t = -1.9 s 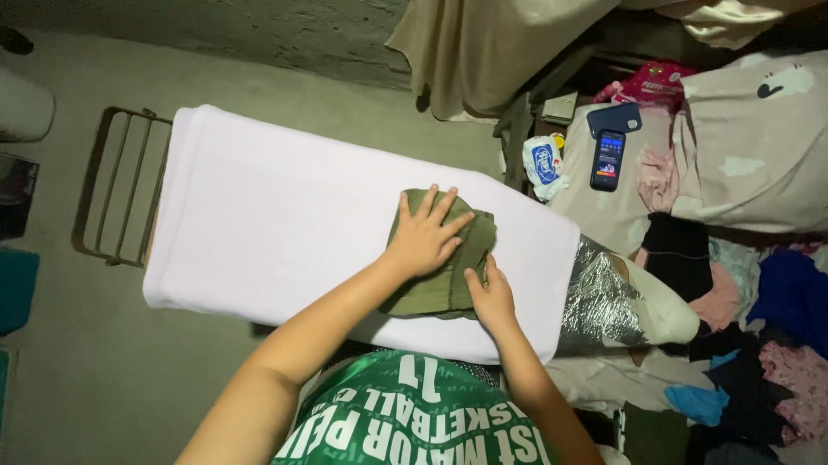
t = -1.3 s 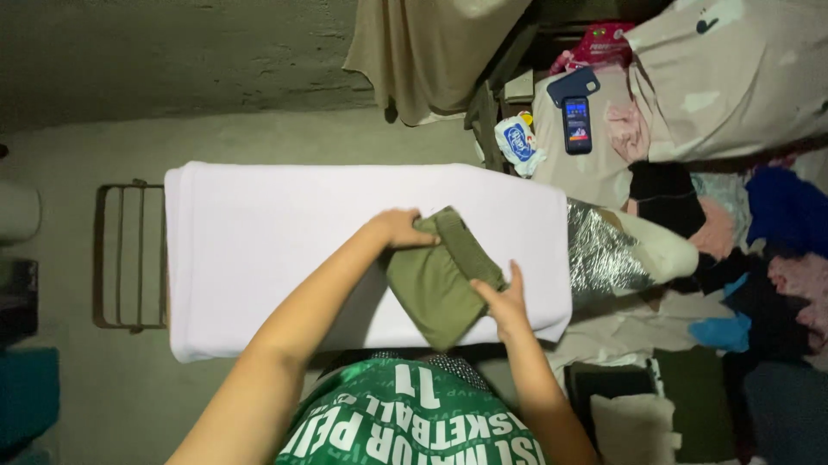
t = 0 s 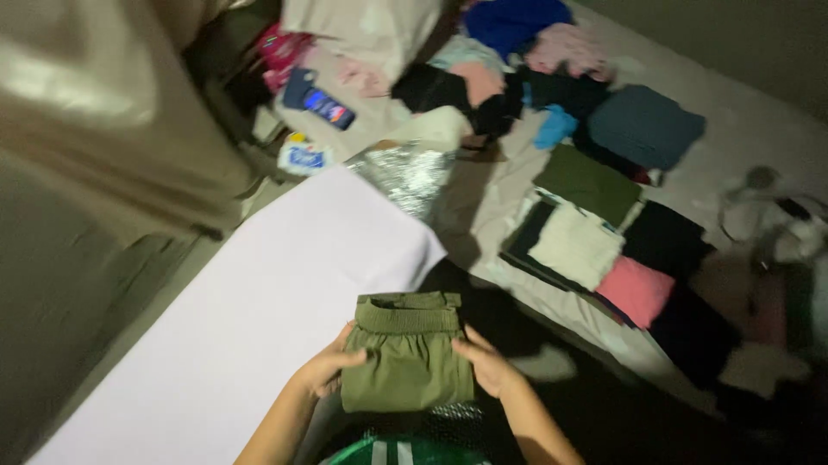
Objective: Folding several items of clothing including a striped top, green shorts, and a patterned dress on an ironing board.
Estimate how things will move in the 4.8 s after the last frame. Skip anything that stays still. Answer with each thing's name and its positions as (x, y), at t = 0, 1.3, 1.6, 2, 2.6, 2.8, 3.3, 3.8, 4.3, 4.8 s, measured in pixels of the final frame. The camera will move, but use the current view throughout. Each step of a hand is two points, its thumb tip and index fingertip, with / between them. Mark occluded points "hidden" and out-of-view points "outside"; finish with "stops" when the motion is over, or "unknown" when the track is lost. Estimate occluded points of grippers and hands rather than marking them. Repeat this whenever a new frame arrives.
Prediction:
olive green shorts: (408, 355) (603, 303) (618, 266) (679, 271) (710, 285) (710, 285) hidden hidden hidden hidden
pink and black dress: (455, 93) (455, 93) (455, 93) (455, 93) (455, 93) (455, 93) (455, 93) (455, 93) (479, 104) (477, 84)
left hand: (368, 352)/(361, 320) (540, 315)/(579, 286) (583, 287)/(585, 277) (625, 266)/(627, 262) (583, 232)/(581, 222) (555, 223)/(555, 211) (458, 225)/(460, 209) (434, 143)/(422, 126) (440, 138)/(425, 126) (433, 145)/(418, 134)
right hand: (457, 336)/(445, 323) (605, 356)/(617, 333) (640, 302)/(637, 308) (704, 303)/(708, 304) (643, 257)/(643, 247) (605, 224)/(600, 213) (498, 221)/(491, 211) (499, 157)/(498, 155) (496, 143)/(499, 144) (524, 99)/(520, 92)

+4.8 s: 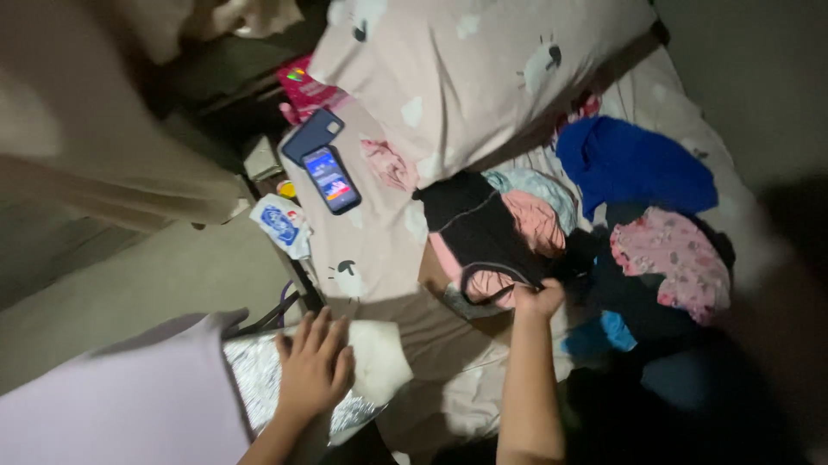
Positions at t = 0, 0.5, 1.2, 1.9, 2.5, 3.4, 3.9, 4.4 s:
pink and black dress: (492, 235) (343, 408) outside outside outside outside outside outside
left hand: (347, 351)/(340, 318) (308, 381)/(337, 354) outside outside outside outside outside outside
right hand: (547, 274)/(549, 257) (436, 321)/(402, 287) (116, 403)/(115, 380) outside outside outside outside outside

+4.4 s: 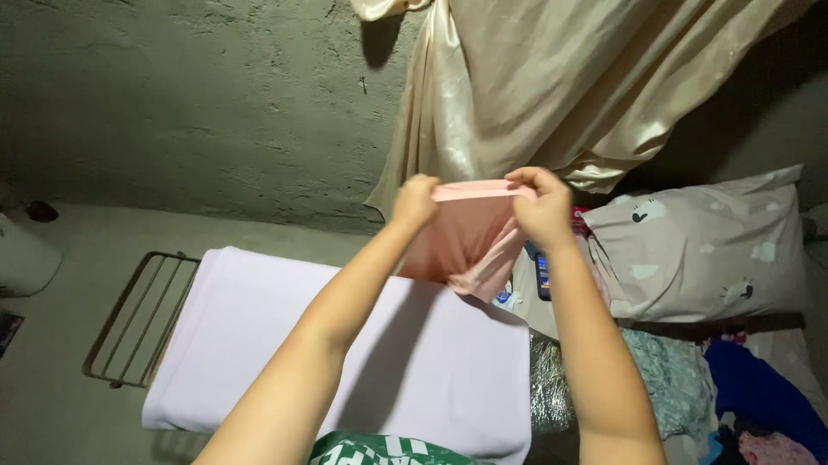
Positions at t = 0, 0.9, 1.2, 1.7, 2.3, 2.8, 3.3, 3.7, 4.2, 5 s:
pink and black dress: (468, 239) (507, 233) (466, 202) (446, 203) (432, 184) (413, 190) (375, 311) (420, 311) (413, 304) (441, 293)
left hand: (430, 196)/(438, 182) (332, 197)/(334, 198) (279, 110)/(284, 110) (222, 136)/(224, 120) (221, 118)/(226, 82) (217, 136)/(225, 122) (171, 364)/(176, 362) (229, 353)/(228, 341) (320, 353)/(321, 367) (332, 246)/(343, 237)
right hand: (520, 193)/(511, 178) (705, 183)/(696, 182) (696, 165)/(687, 165) (674, 181)/(672, 175) (654, 142)/(658, 137) (622, 164)/(623, 152) (576, 383)/(571, 377) (563, 403)/(557, 399) (386, 364)/(381, 348) (412, 316)/(406, 303)

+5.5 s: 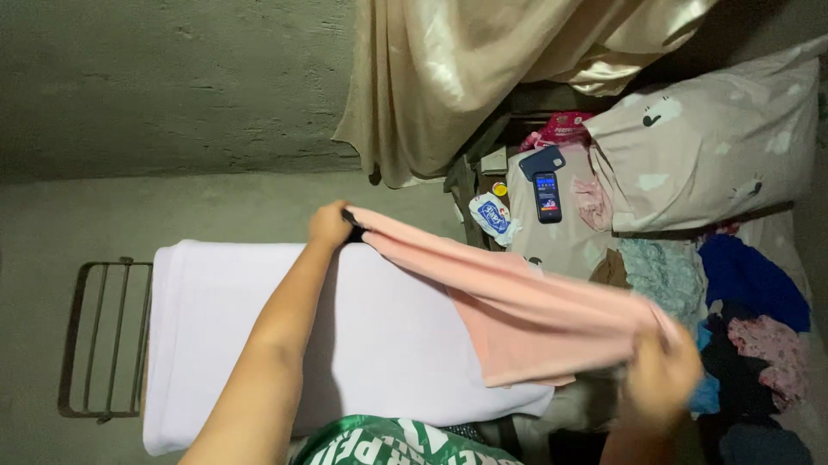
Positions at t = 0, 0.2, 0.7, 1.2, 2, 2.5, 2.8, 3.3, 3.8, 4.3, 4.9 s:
pink and black dress: (505, 297) (496, 259) (404, 129) (387, 288) (381, 264) (380, 271) (386, 258) (379, 158) (373, 149) (384, 271) (383, 268)
left hand: (347, 217)/(349, 203) (308, 182)/(306, 169) (61, 30)/(43, 8) (128, 413)/(155, 386) (222, 259)/(194, 250) (198, 306)/(191, 311) (148, 267)/(153, 262) (46, 112)/(29, 101) (81, 74)/(11, 37) (177, 297)/(165, 274) (220, 338)/(211, 321)
right hand: (645, 331)/(648, 316) (611, 231)/(608, 221) (662, 76)/(677, 50) (611, 359)/(599, 338) (530, 254)/(533, 252) (530, 296)/(536, 291) (567, 250)/(570, 255) (626, 80)/(639, 56) (610, 90)/(625, 71) (556, 329)/(563, 315) (548, 326)/(549, 318)

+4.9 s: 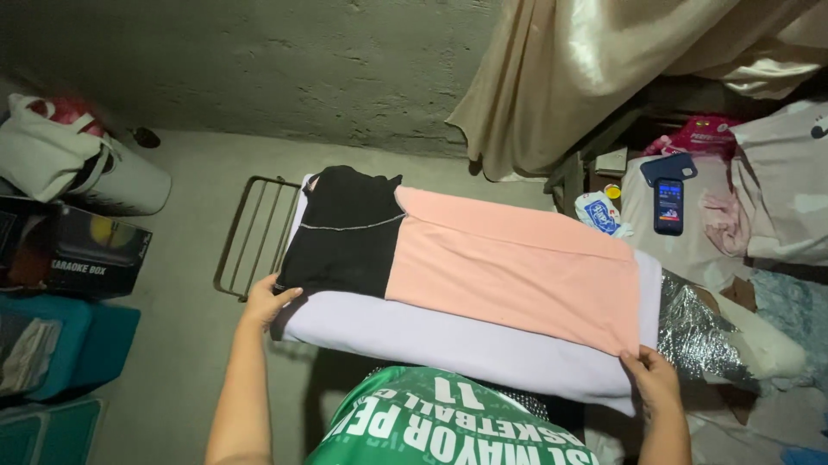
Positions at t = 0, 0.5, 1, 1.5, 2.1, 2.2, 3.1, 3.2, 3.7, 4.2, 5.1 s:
pink and black dress: (455, 258) (464, 257) (461, 254) (468, 155) (454, 141) (452, 152) (455, 266) (458, 263) (449, 257) (444, 267) (450, 264)
left hand: (304, 293)/(299, 278) (297, 276)/(292, 278) (299, 263)/(292, 272) (213, 87)/(218, 93) (221, 78)/(195, 63) (218, 114)/(196, 89) (291, 293)/(281, 274) (301, 282)/(284, 252) (431, 291)/(436, 266) (427, 293)/(432, 270) (423, 294)/(429, 270)
right hand: (621, 352)/(623, 345) (633, 349)/(638, 343) (659, 324)/(654, 321) (760, 131)/(796, 101) (722, 132)/(738, 111) (729, 179)/(748, 155) (619, 352)/(634, 340) (625, 341)/(639, 332) (616, 252)/(623, 249) (602, 237)/(617, 229) (615, 271)/(631, 263)

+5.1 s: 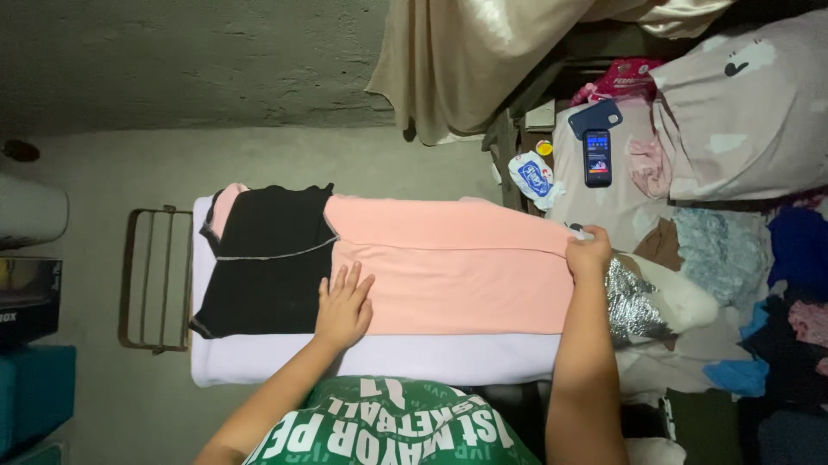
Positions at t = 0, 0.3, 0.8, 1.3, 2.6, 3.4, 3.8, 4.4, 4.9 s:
pink and black dress: (392, 265) (399, 264) (399, 264) (399, 264) (399, 264) (399, 264) (399, 264) (414, 256) (411, 255)
left hand: (367, 303)/(371, 276) (338, 298)/(337, 270) (274, 295)/(259, 267) (329, 300)/(332, 270) (411, 282)/(408, 249) (276, 289)/(251, 264) (271, 284)/(253, 259) (293, 211)/(277, 210) (285, 209)/(278, 205)
right hand: (565, 239)/(580, 228) (510, 252)/(526, 229) (537, 276)/(560, 256) (430, 272)/(433, 245) (541, 277)/(554, 254) (453, 274)/(463, 245) (386, 257)/(391, 229) (366, 215)/(372, 218) (368, 203)/(368, 203)

